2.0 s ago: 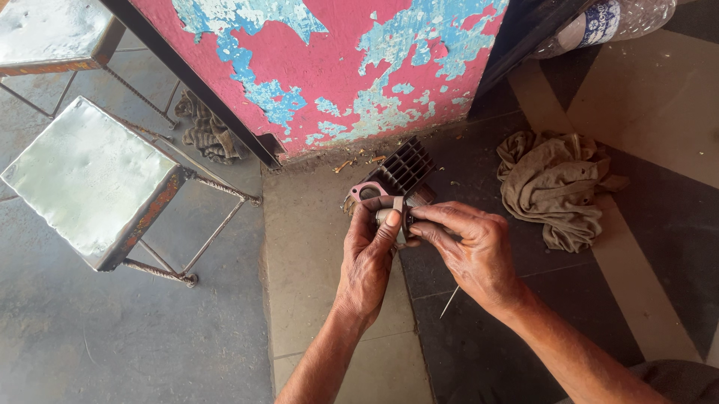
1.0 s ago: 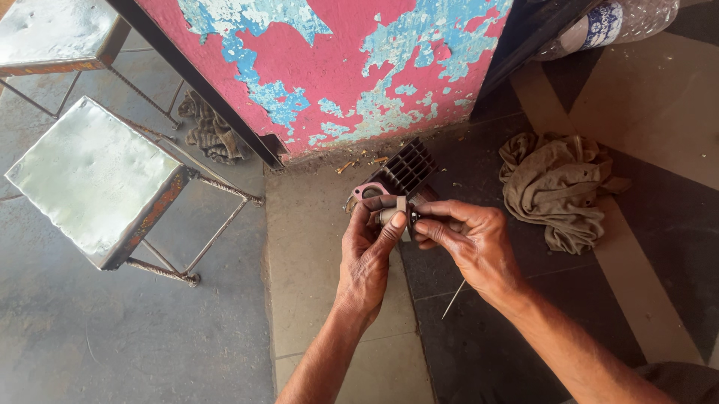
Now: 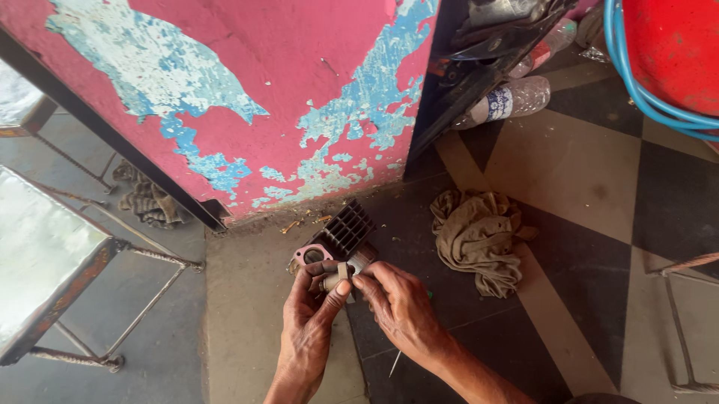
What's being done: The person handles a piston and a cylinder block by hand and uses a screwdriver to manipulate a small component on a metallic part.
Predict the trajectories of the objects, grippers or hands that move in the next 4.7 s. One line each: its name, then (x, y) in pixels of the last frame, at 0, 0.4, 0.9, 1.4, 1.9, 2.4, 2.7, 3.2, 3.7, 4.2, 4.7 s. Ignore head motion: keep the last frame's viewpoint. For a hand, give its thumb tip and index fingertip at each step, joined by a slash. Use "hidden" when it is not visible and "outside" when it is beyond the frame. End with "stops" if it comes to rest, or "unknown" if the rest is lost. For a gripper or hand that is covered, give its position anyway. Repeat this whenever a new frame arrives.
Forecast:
right hand: (358, 279)/(359, 283) (353, 286)/(350, 277) (359, 284)/(353, 286) (364, 280)/(355, 259) (362, 276)/(361, 261) (363, 280)/(358, 268) (367, 278)/(364, 268) (367, 281)/(360, 261) (366, 286)/(358, 268) (367, 283)/(362, 272) (365, 287)/(361, 275)

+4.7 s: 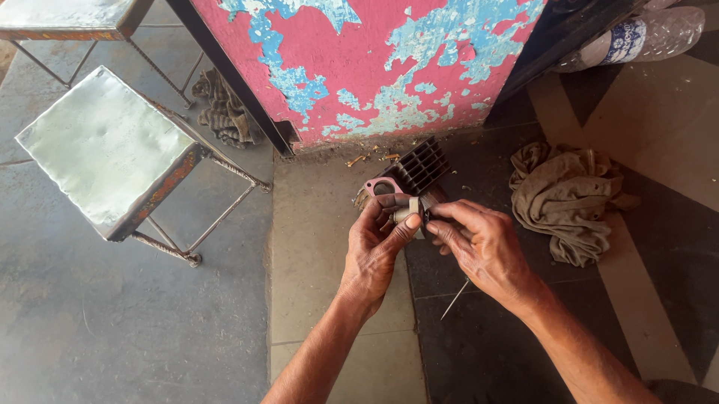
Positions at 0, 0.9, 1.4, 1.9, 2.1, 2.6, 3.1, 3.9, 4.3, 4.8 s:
left hand: (417, 219)/(412, 203) (418, 216)/(415, 204) (418, 213)/(415, 203) (417, 212)/(414, 201) (418, 213)/(414, 202) (420, 214)/(416, 201) (419, 212)/(416, 201) (417, 212)/(417, 201) (418, 215)/(416, 204) (433, 223)/(419, 202)

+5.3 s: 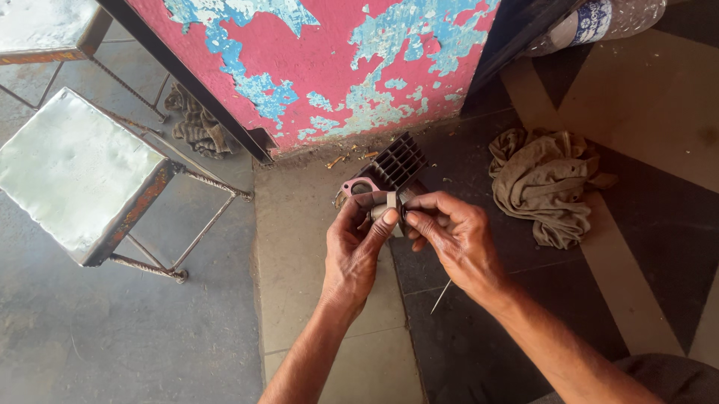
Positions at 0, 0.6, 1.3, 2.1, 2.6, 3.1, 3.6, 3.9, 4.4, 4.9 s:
small grey flanged metal part: (391, 210) (399, 210) (399, 215) (374, 220) (377, 231) (376, 222) (374, 221) (378, 220) (387, 224) (390, 226)
green-handled screwdriver: (448, 284) (448, 284) (448, 284) (431, 285) outside outside outside outside outside outside
left hand: (393, 214)/(390, 200) (409, 222)/(393, 196) (407, 224)/(397, 202) (362, 201)/(375, 203) (359, 203)/(378, 208) (357, 199)/(376, 206) (356, 195)/(373, 211) (359, 196)/(375, 209) (379, 200)/(390, 209) (375, 196)/(384, 206)
right hand: (411, 217)/(404, 210) (415, 216)/(406, 226) (417, 214)/(416, 239) (484, 260)/(475, 245) (437, 303)/(448, 293) (420, 296)/(429, 295) (437, 283)/(438, 288) (444, 282)/(441, 288) (437, 287)/(428, 287) (418, 293)/(423, 268)

